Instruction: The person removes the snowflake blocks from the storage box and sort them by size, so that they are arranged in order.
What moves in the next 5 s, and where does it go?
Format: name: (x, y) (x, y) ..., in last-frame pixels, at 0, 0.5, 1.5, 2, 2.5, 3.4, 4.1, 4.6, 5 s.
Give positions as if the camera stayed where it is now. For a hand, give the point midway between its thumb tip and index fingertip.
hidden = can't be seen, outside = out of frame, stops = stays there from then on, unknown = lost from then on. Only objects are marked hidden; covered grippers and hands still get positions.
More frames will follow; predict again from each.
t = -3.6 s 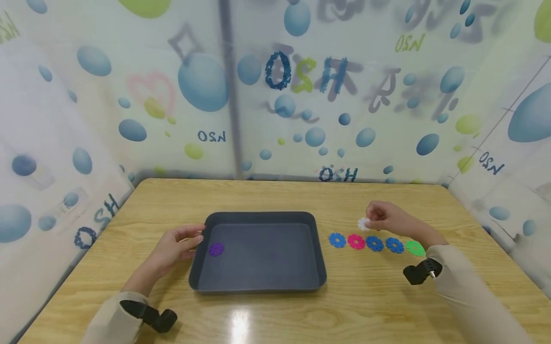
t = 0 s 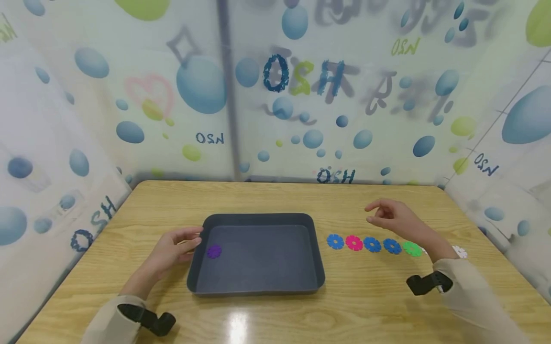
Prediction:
purple snowflake block: (214, 252) (214, 252) (214, 252) (214, 252) (213, 251) (220, 250) (244, 236) (271, 231) (299, 224)
right hand: (362, 216) (299, 233) (236, 246) (215, 250) (212, 249) (218, 248) (240, 235) (268, 229) (296, 223)

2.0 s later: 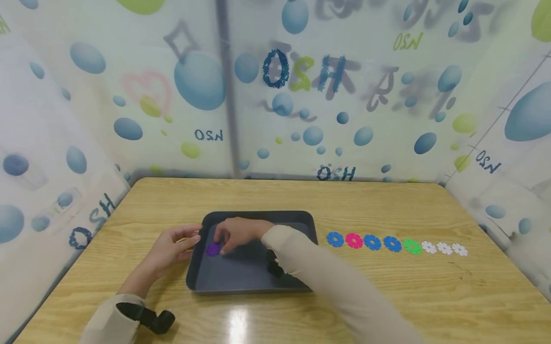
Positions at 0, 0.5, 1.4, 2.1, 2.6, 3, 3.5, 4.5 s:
purple snowflake block: (213, 249) (212, 249) (219, 248) (243, 234) (271, 229) (299, 222) (334, 217) (409, 223)
right hand: (214, 248) (211, 247) (217, 246) (240, 233) (267, 227) (296, 221) (332, 217) (409, 223)

